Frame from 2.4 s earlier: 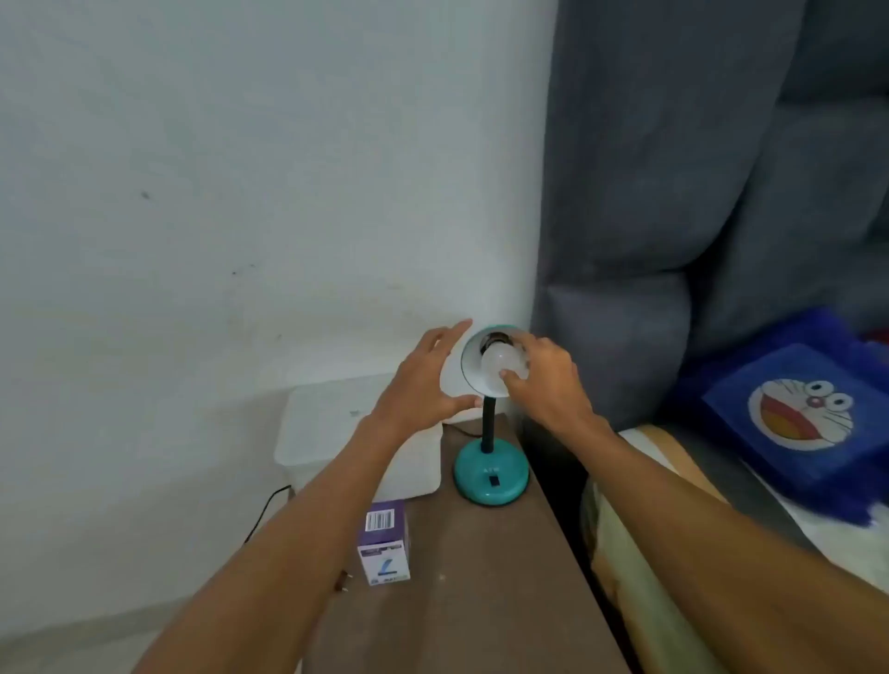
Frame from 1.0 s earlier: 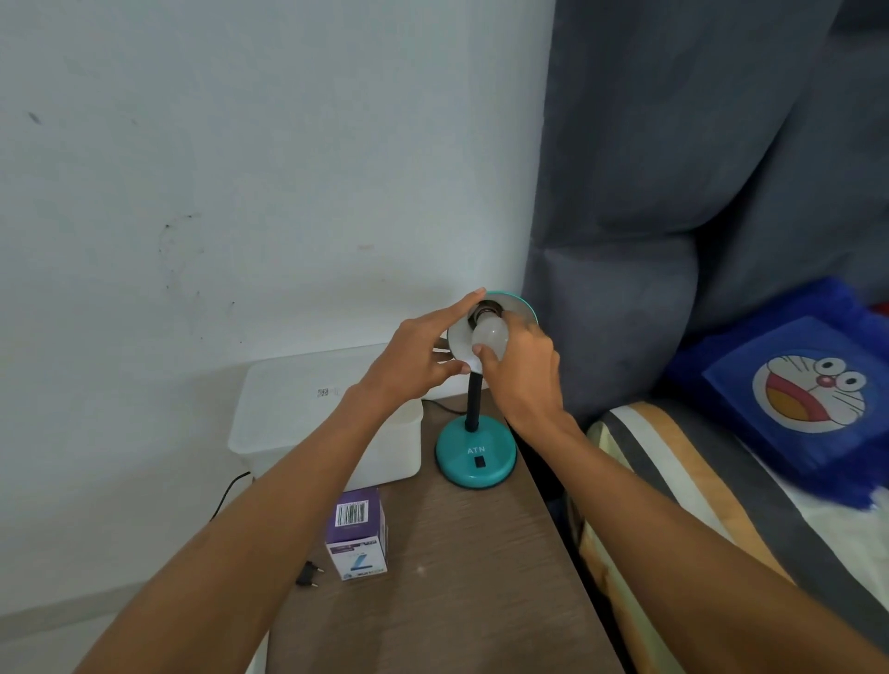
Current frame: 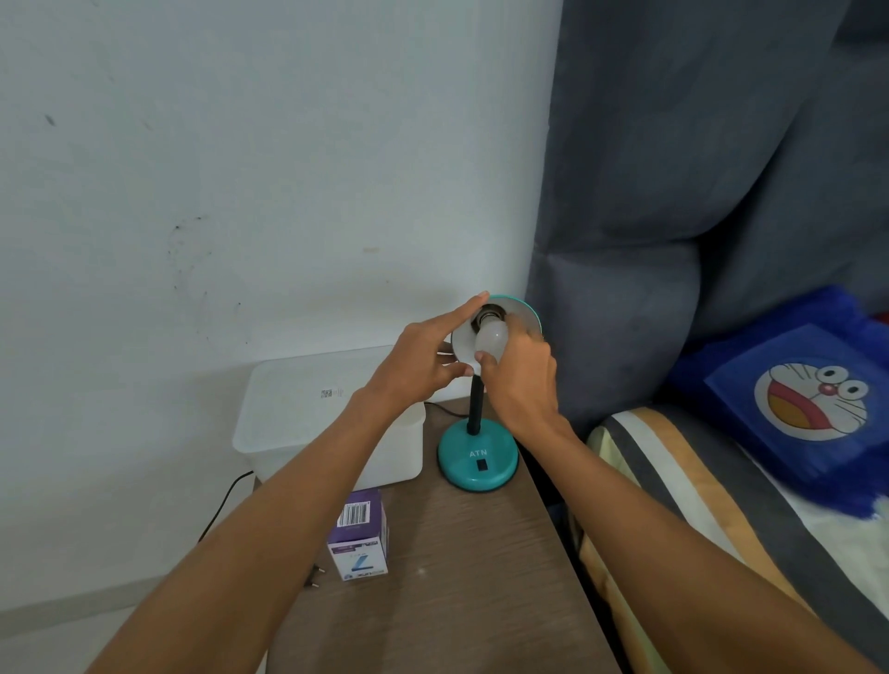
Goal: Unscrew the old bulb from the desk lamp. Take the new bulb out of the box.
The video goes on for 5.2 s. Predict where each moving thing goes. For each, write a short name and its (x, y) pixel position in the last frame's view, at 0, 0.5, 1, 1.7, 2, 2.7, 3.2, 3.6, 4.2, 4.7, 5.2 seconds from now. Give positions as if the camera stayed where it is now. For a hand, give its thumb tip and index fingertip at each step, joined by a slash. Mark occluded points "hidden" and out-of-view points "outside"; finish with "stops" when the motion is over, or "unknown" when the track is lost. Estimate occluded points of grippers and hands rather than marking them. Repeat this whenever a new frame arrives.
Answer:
white light bulb: (492, 336) (487, 337) (489, 337) (490, 339) (493, 341) (491, 342) (502, 352) (510, 383) (444, 516) (441, 514) (435, 511)
left hand: (473, 371)/(483, 294) (473, 367)/(484, 293) (474, 369)/(483, 295) (473, 371)/(482, 294) (476, 368)/(484, 295) (473, 369)/(484, 292) (469, 372)/(483, 293) (450, 392)/(436, 322) (367, 572)/(329, 496) (369, 556)/(348, 499) (369, 558)/(338, 494)
right hand: (486, 354)/(507, 314) (475, 348)/(498, 308) (485, 358)/(501, 314) (483, 358)/(499, 316) (479, 350)/(509, 314) (492, 364)/(503, 318) (488, 376)/(504, 328) (495, 406)/(502, 354) (448, 531)/(452, 478) (448, 529)/(448, 485) (439, 522)/(441, 478)

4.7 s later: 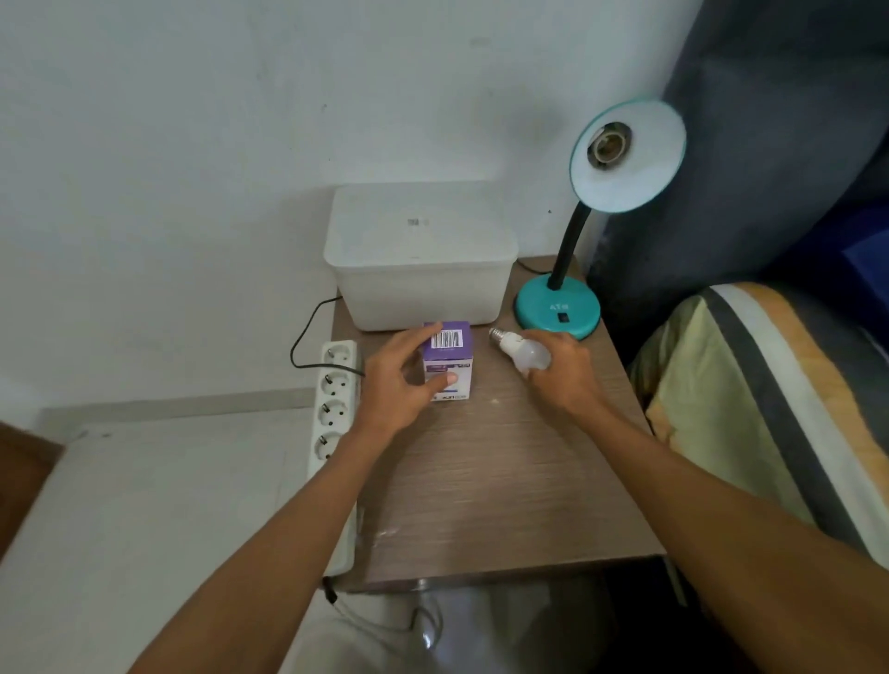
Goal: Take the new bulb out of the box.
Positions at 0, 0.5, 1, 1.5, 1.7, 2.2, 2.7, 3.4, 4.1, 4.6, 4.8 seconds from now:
white light bulb: (524, 352) (514, 347) (491, 371) stops
white light bulb: hidden hidden hidden hidden hidden (441, 347) (441, 347) (439, 351) (444, 323) (501, 341) (502, 356)
right hand: (525, 369)/(528, 330) (517, 362)/(520, 323) (458, 345)/(450, 324) (451, 355)/(442, 325) (448, 356)/(446, 331) (457, 306)/(450, 306) (462, 299)/(457, 275) (438, 349)/(429, 331) (441, 295)/(454, 285) (480, 274)/(474, 289) (474, 295)/(474, 307)

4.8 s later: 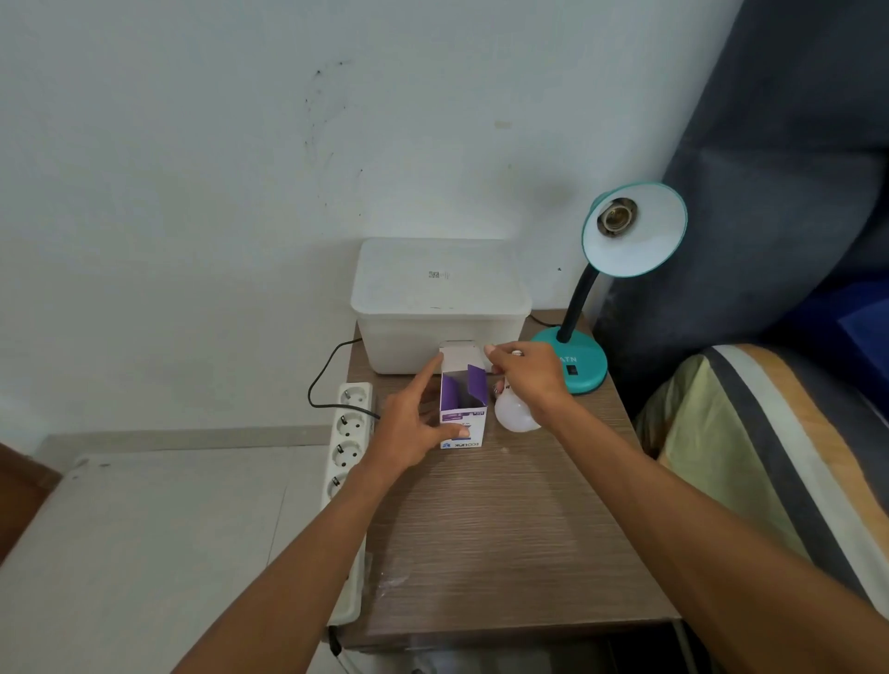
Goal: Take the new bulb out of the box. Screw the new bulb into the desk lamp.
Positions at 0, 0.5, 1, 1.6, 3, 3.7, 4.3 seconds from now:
white light bulb: (514, 404) (512, 410) (524, 414) (526, 431) hidden (542, 404) (557, 393)
purple and white bulb box: (464, 409) (461, 408) (462, 410) (462, 410) (464, 410) (458, 388) (456, 376)
left hand: (468, 436)/(440, 359) (469, 434)/(451, 365) (470, 434)/(450, 372) (470, 432)/(444, 367) (463, 432)/(453, 367) (457, 407)/(443, 350) (452, 396)/(441, 347)
right hand: (490, 345)/(489, 356) (485, 362)/(479, 357) (488, 380)/(484, 368) (484, 404)/(481, 386) (476, 420)/(456, 394) (529, 360)/(536, 357) (555, 364)/(556, 358)

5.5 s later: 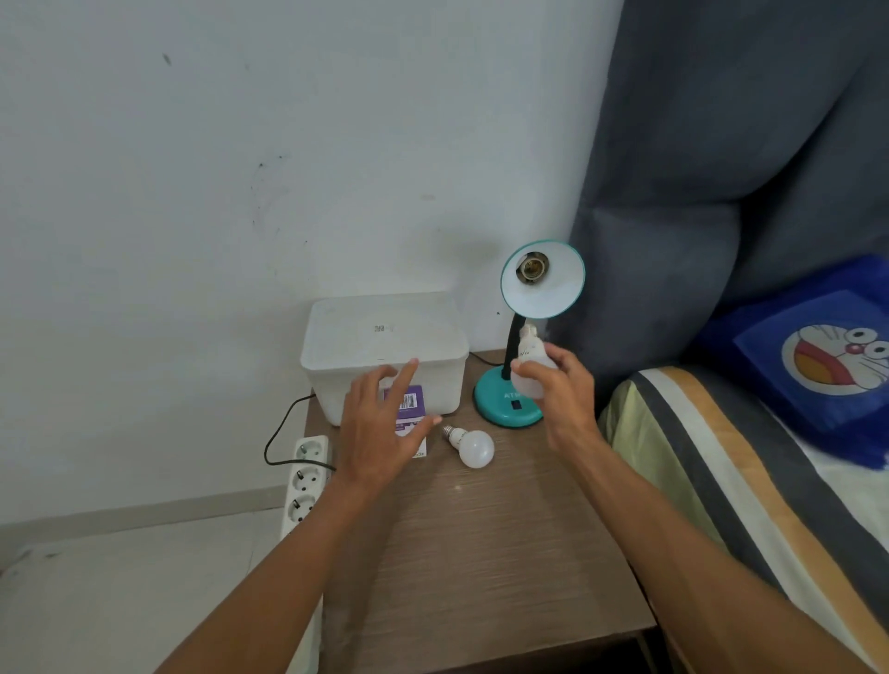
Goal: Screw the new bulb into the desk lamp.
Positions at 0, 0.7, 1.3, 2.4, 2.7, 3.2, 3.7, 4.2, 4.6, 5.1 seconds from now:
white light bulb: (532, 366) (557, 289) (547, 278) stops
left hand: (438, 415)/(408, 358) (541, 331)/(527, 242) (543, 313)/(529, 241) (529, 315)/(534, 239) stops
right hand: (507, 366)/(532, 346) (541, 304)/(567, 268) (538, 289)/(552, 253) (535, 289)/(562, 260) (537, 276)/(561, 254) (536, 271)/(574, 265) (529, 288)/(572, 260) (533, 281)/(566, 268) (537, 275)/(567, 282) (545, 265)/(564, 296)

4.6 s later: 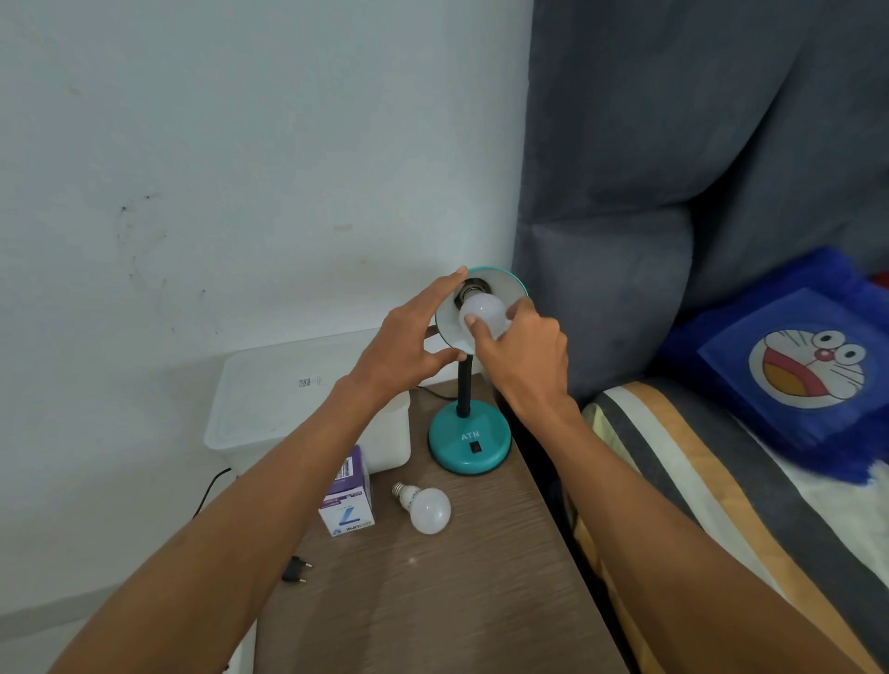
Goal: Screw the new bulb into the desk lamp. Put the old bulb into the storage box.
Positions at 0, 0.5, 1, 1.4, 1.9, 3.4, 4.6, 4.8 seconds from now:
white storage box lid: (306, 385) (306, 385) (306, 385) (306, 385) (306, 385) (304, 369) outside outside
left hand: (468, 354)/(462, 271) (468, 354)/(461, 271) (470, 355)/(464, 271) (471, 354)/(464, 272) (407, 340)/(357, 262) (276, 435)/(225, 364) outside outside
right hand: (471, 312)/(509, 313) (478, 301)/(507, 331) (470, 306)/(516, 299) (469, 310)/(510, 307) (436, 270)/(457, 256) (324, 421)/(362, 342) outside/(509, 619) outside/(506, 621)

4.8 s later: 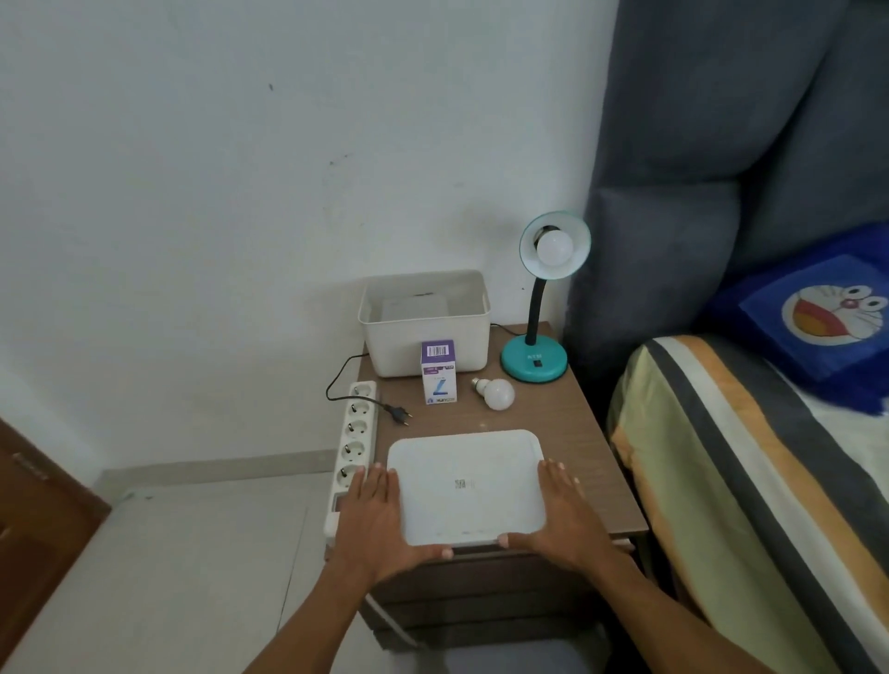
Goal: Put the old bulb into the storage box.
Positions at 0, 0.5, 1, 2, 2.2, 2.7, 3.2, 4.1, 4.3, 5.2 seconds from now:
white light bulb: (495, 392) (495, 392) (492, 390) (479, 322) (454, 282) (427, 310) (432, 314) stops
left hand: (453, 541)/(387, 459) (424, 438)/(388, 417) (408, 310)/(352, 282) (413, 317)/(379, 287) (412, 317)/(381, 289) (411, 321)/(371, 287) (413, 317)/(380, 288) (415, 332)/(357, 305) (425, 372)/(364, 337) (474, 540)/(390, 456)
right hand: (495, 527)/(549, 451) (514, 439)/(530, 411) (483, 392)/(493, 361) (474, 336)/(476, 307) (449, 297)/(452, 270) (430, 319)/(424, 301) (432, 316)/(426, 302) (449, 299)/(455, 276) (459, 338)/(475, 308) (484, 533)/(541, 450)

